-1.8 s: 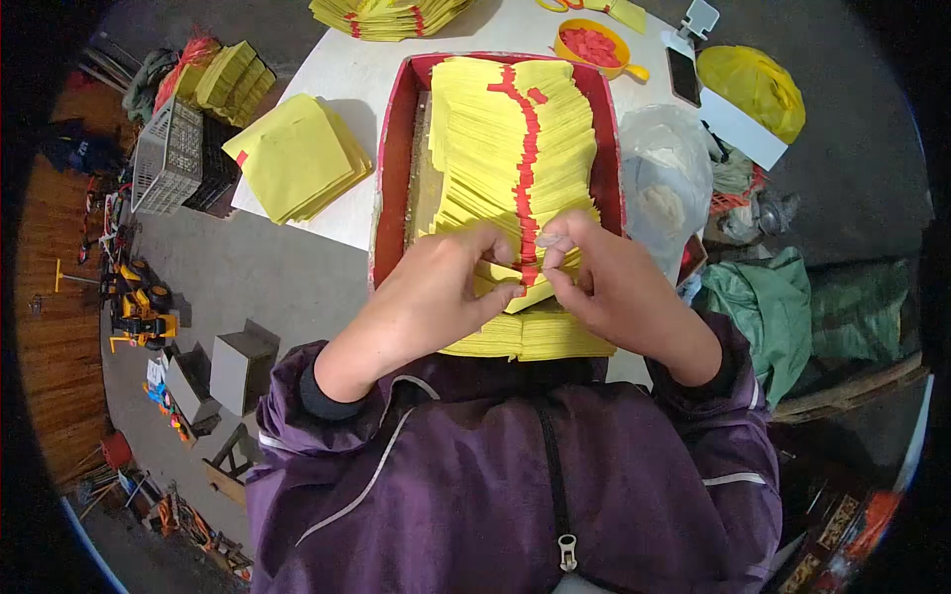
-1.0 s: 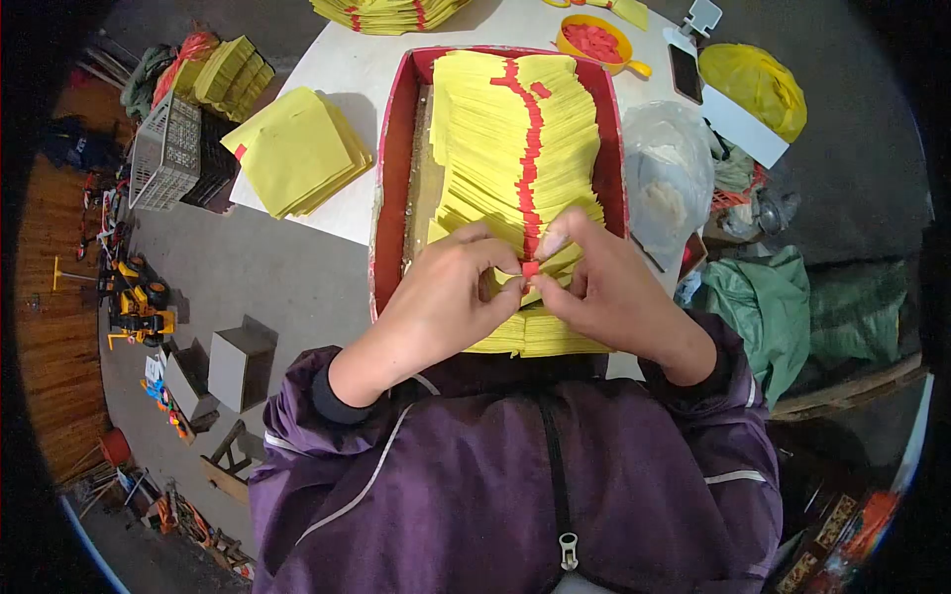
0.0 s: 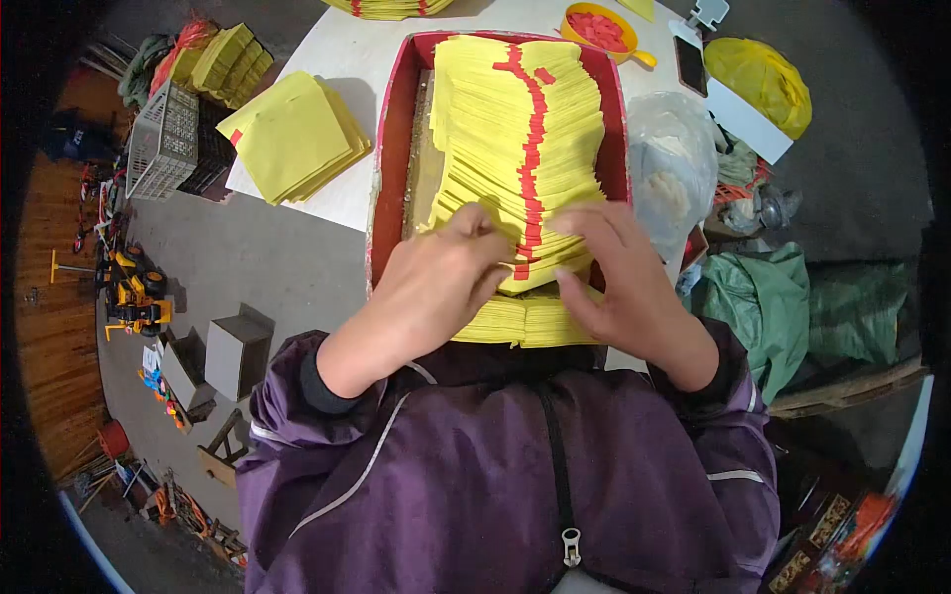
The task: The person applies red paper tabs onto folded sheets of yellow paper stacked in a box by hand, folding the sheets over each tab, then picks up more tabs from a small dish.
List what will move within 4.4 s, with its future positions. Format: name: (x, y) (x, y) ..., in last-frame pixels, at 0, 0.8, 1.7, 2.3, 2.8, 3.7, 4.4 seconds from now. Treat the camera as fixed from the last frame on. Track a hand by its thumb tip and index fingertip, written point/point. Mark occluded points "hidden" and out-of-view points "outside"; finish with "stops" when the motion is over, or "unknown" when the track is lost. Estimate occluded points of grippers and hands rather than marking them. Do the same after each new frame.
small red paper tab: (522, 272) (537, 273) (541, 275) hidden hidden hidden hidden
left hand: (484, 289)/(496, 251) (466, 252)/(475, 202) (490, 277)/(507, 228) (502, 283)/(514, 245) (504, 284)/(514, 247) (497, 274)/(500, 243) (510, 280)/(512, 264)
right hand: (566, 275)/(553, 229) (592, 237)/(565, 181) (583, 266)/(554, 211) (578, 266)/(544, 216) (580, 265)/(542, 219) (581, 255)/(550, 222) (566, 281)/(549, 251)

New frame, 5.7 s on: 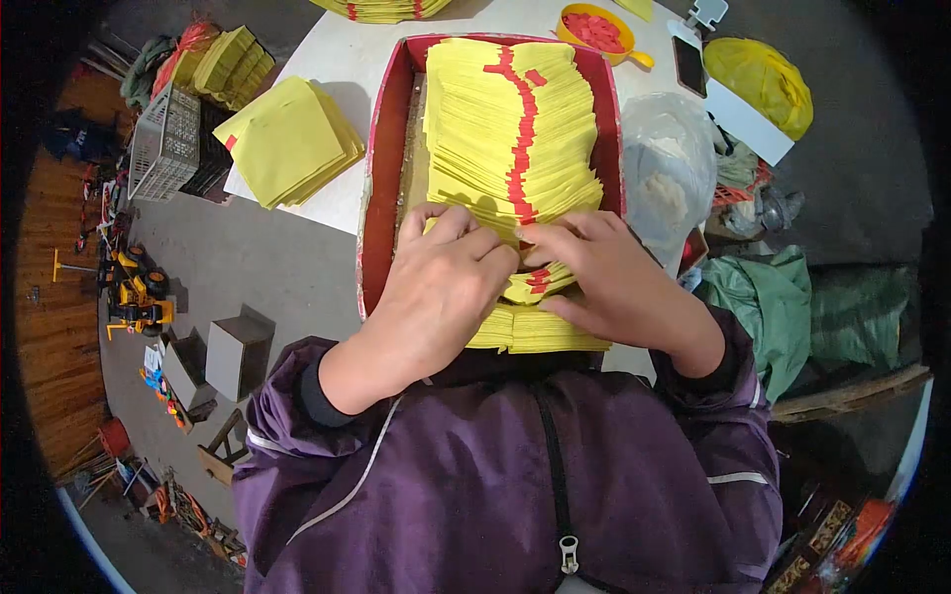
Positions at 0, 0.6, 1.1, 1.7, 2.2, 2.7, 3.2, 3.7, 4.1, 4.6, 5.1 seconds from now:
left hand: (499, 278)/(503, 268) (479, 262)/(492, 208) (452, 241)/(474, 172) (454, 227)/(485, 149) (458, 252)/(503, 138) (499, 205)/(507, 92) (487, 231)/(485, 123) (467, 256)/(468, 153) (458, 262)/(451, 206) (484, 208)/(476, 159) (472, 271)/(472, 246)
right hand: (557, 299)/(525, 242) (596, 258)/(564, 191) (590, 238)/(559, 175) (583, 221)/(551, 158) (588, 224)/(558, 149) (645, 257)/(675, 209) (639, 256)/(669, 227) (640, 254)/(659, 229) (644, 253)/(652, 229) (550, 309)/(528, 295) (537, 299)/(533, 285)

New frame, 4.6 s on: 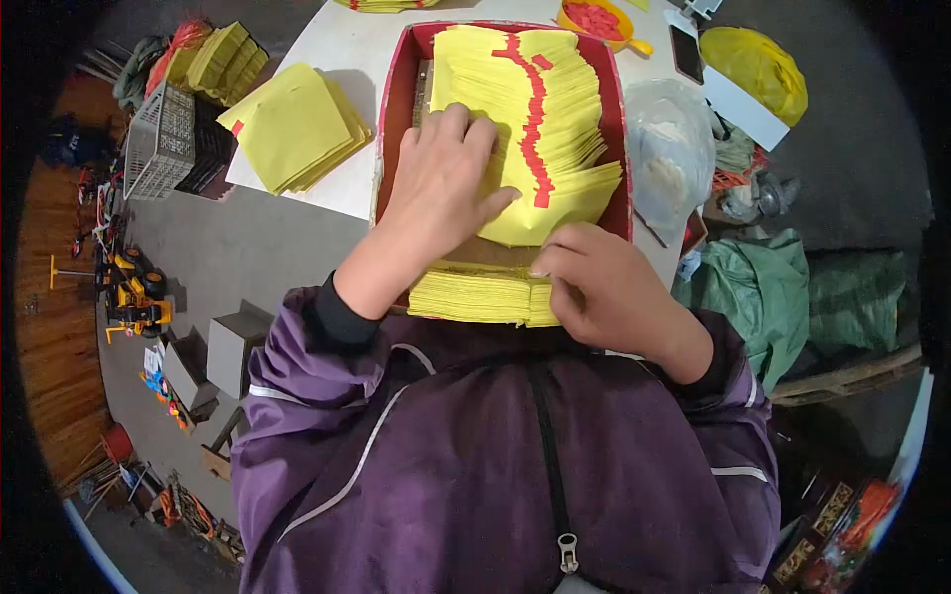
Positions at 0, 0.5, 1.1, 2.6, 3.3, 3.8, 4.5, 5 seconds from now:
folded yellow paper sheet: (508, 270) (522, 267) (532, 248) (525, 253) (525, 253) (525, 253) (531, 252) (535, 255)
small red paper tab: hidden hidden hidden (540, 56) (548, 114) (567, 164) (540, 246) (537, 239)
left hand: (497, 186)/(490, 138) (491, 245)/(490, 221) (505, 244)/(510, 244) (489, 112)/(502, 118) (508, 135)/(509, 133) (493, 225)/(493, 207) (521, 262)/(521, 248) (510, 259)/(515, 250)
right hand: (565, 283)/(544, 269) (552, 274)/(548, 260) (560, 271)/(556, 243) (551, 100)/(534, 69) (555, 144)/(548, 119) (574, 170)/(574, 152) (570, 233)/(547, 237) (557, 254)/(554, 219)

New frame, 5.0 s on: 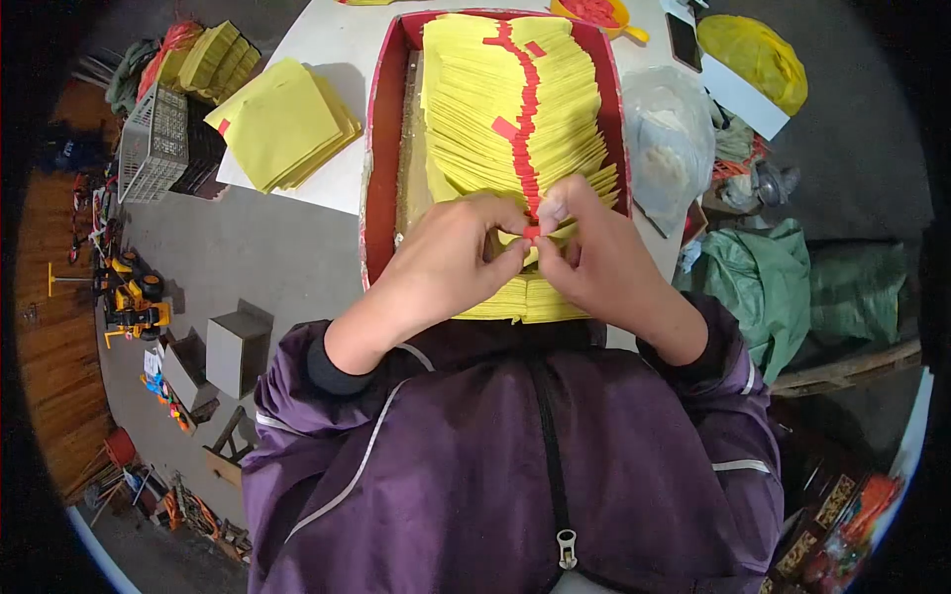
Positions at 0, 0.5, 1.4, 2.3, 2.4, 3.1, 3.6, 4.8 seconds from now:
folded yellow paper sheet: hidden hidden (533, 249) (513, 249) (513, 249) (513, 249) (525, 251) (533, 259)
small red paper tab: (505, 128) (505, 128) (505, 128) (501, 126) (499, 122) (553, 136) (547, 187) (532, 247)
left hand: (504, 253)/(509, 244) (507, 263)/(513, 247) (497, 247)/(502, 240) (484, 193)/(488, 187) (474, 175)/(478, 169) (468, 225)/(470, 208) (499, 259)/(504, 244) (507, 261)/(520, 241)
right hand: (553, 247)/(550, 211) (555, 265)/(553, 235) (560, 266)/(554, 242) (523, 158)/(504, 123) (523, 159)/(502, 123) (562, 161)/(560, 138) (576, 203)/(570, 185) (552, 254)/(550, 221)

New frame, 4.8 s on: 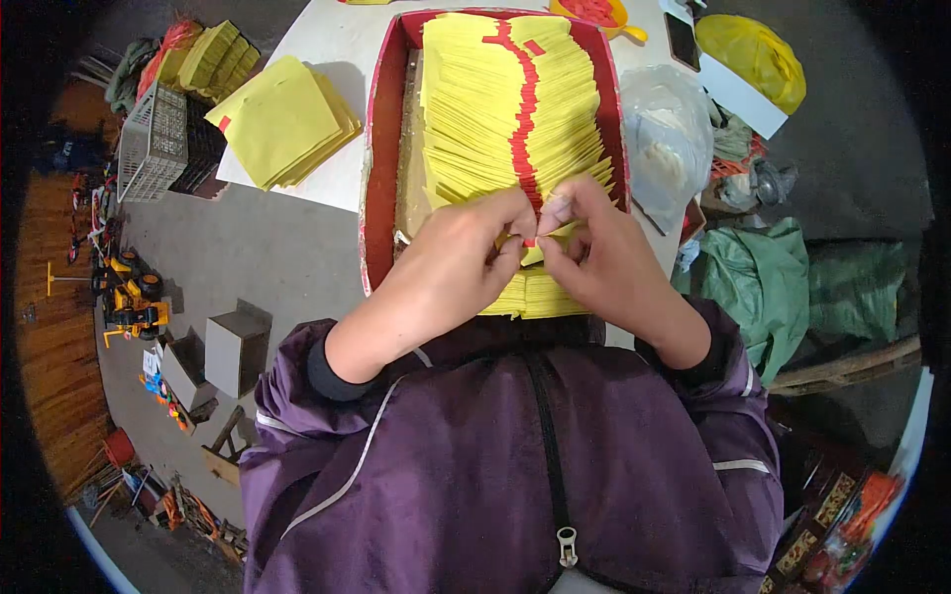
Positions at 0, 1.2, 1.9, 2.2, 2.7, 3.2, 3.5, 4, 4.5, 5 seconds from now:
small red paper tab: (533, 48) (533, 48) (533, 48) (533, 48) (533, 48) (533, 48) (533, 48) (535, 48) (509, 92) (515, 120)
small red paper tab: hidden hidden hidden hidden hidden hidden hidden hidden (505, 84) (524, 124)
left hand: (506, 255)/(519, 236) (490, 235)/(495, 226) (501, 253)/(512, 235) (498, 235)/(505, 227) (502, 241)/(504, 239) (508, 233)/(509, 220) (493, 213)/(493, 199) (468, 169)/(465, 167) (486, 97)/(499, 102) (516, 126)/(520, 130)
right hand: (550, 249)/(549, 216) (551, 272)/(534, 259) (551, 261)/(543, 239) (557, 269)/(551, 241) (559, 229)/(546, 199) (650, 211)/(666, 187) (652, 206)/(661, 187) (559, 66)/(544, 38) (543, 114)/(513, 81) (570, 122)/(553, 77)

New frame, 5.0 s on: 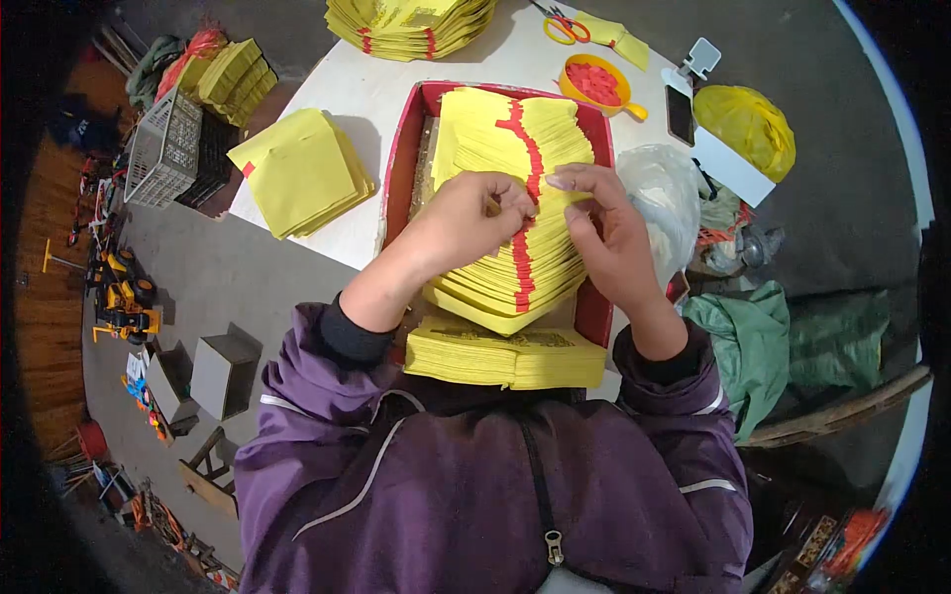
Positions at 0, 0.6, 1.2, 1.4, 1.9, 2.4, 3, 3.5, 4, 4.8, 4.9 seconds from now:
small red paper tab: (520, 210) (523, 239) (519, 221) (543, 209) (552, 207) (549, 207) (537, 220) (552, 273) (525, 320) stops
small red paper tab: (528, 218) (521, 240) (524, 226) stops
left hand: (520, 220)/(524, 223) (493, 209)/(489, 205) (484, 222)/(483, 226) (485, 223)/(484, 228) (499, 229)/(494, 225) (503, 222)/(501, 212) (527, 236)/(534, 222) (476, 318)/(479, 304) (506, 333)/(512, 321) stops
right hand: (568, 221)/(557, 181) (535, 255)/(517, 225) (536, 241)/(522, 213) (539, 233)/(538, 198) (560, 223)/(560, 185) (566, 234)/(550, 204) (551, 244)/(545, 210) (555, 287)/(551, 276) (552, 320)/(538, 318) (537, 331)/(542, 301) (543, 333)/(543, 304)

